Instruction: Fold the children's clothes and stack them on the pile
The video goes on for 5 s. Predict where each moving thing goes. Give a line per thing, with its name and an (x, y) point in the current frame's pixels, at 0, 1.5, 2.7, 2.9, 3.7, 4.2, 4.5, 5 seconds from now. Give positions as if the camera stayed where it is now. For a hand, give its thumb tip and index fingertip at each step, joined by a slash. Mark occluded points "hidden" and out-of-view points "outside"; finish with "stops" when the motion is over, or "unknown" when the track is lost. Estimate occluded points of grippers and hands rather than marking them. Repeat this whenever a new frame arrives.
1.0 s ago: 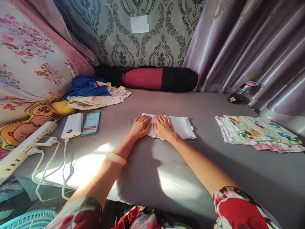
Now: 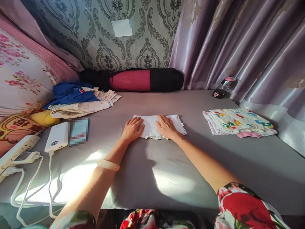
white folded garment: (157, 126) (156, 127) (199, 119) (222, 117) (243, 119) (235, 121) stops
left hand: (143, 126)/(144, 120) (138, 122)/(134, 125) (187, 111)/(181, 113) (211, 109)/(204, 111) (231, 114)/(223, 117) (219, 116)/(214, 113) (232, 126)/(229, 119) (230, 127)/(226, 120)
right hand: (157, 122)/(158, 116) (179, 120)/(178, 122) (225, 115)/(227, 118) (253, 112)/(252, 112) (275, 107)/(275, 104) (267, 114)/(267, 112) (253, 112)/(248, 112) (253, 113)/(250, 111)

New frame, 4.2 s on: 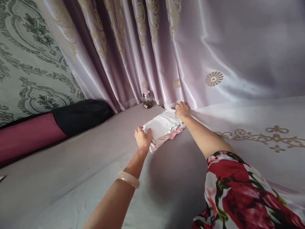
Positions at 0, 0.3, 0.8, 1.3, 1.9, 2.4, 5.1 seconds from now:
white folded garment: (163, 125) (162, 123) (161, 124) (162, 126) (162, 127) (159, 128) outside
left hand: (149, 129)/(145, 127) (161, 132)/(158, 126) (159, 135)/(156, 128) (90, 172)/(89, 164) (56, 195)/(56, 185) (56, 195)/(57, 185) unknown
right hand: (176, 109)/(176, 107) (170, 111)/(168, 111) (170, 112)/(169, 110) (159, 118)/(160, 116) (157, 120)/(159, 116) (147, 129)/(149, 124) (84, 174)/(86, 165)

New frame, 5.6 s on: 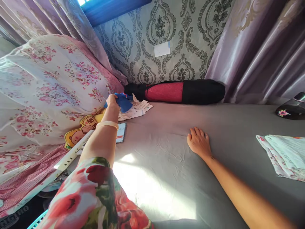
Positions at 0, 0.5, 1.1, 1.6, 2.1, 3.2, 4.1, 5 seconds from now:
blue Pepsi T-shirt: (129, 103) (144, 106) (170, 120) (194, 141) (194, 147) (208, 109) (202, 110) (230, 136)
right hand: (190, 135)/(191, 130) (190, 135)/(190, 130) (189, 136)/(186, 129) (224, 116)/(221, 116) (221, 125)/(218, 122) (280, 49)/(264, 54) (260, 55)/(248, 61) outside

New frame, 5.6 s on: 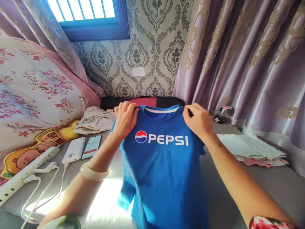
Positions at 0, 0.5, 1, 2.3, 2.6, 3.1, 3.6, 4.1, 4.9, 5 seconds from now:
blue Pepsi T-shirt: (163, 165) (162, 176) (162, 178) (158, 164) (158, 163) (159, 161) (159, 161) (159, 160) (157, 157) (158, 155)
left hand: (138, 110)/(139, 108) (147, 130)/(147, 131) (149, 132)/(148, 132) (146, 125)/(141, 128) unknown
right hand: (186, 109)/(183, 110) (173, 131)/(171, 133) (168, 134)/(168, 134) (173, 123)/(173, 130) (180, 131)/(179, 133) (170, 136)/(170, 136) (174, 137)/(177, 133) (184, 133)/(184, 134) (193, 136)/(195, 136) (193, 143)/(193, 146)

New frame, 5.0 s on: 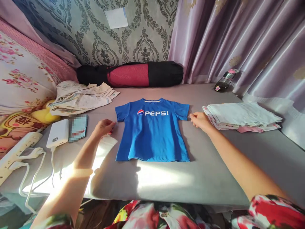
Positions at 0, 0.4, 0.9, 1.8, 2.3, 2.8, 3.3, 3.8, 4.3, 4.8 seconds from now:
left hand: (116, 126)/(115, 129) (122, 147)/(119, 153) (115, 149)/(111, 155) (124, 118)/(121, 116) (123, 120)/(127, 117) (152, 136)/(153, 129) (134, 134)/(132, 125) (154, 153)/(155, 138) (154, 150)/(151, 136) (155, 148)/(149, 136)
right hand: (189, 115)/(190, 118) (182, 144)/(192, 153) (183, 149)/(194, 154) (184, 120)/(179, 119) (188, 119)/(183, 120) (161, 131)/(157, 125) (171, 128)/(171, 120) (166, 141)/(163, 131) (165, 145)/(159, 142) (156, 113)/(159, 108)

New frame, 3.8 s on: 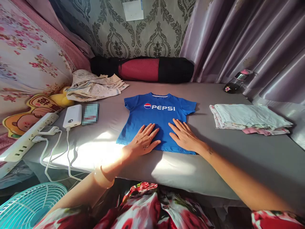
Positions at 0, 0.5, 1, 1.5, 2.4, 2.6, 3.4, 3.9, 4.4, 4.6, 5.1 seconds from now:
left hand: (160, 142)/(161, 130) (160, 139)/(158, 127) (161, 138)/(155, 127) (161, 138)/(155, 126) (143, 127)/(137, 122) (143, 128)/(136, 122) (142, 128)/(136, 121) (149, 132)/(146, 124) (160, 142)/(162, 131) (175, 119)/(174, 118) (195, 108)/(193, 109)
right hand: (171, 133)/(169, 124) (171, 136)/(164, 133) (163, 107)/(166, 103) (171, 95)/(170, 95) (157, 96)/(156, 97) (154, 94)/(153, 94) (150, 93)/(150, 93) (160, 124)/(160, 114) (171, 142)/(166, 131) (175, 135)/(169, 128) (194, 125)/(190, 127)

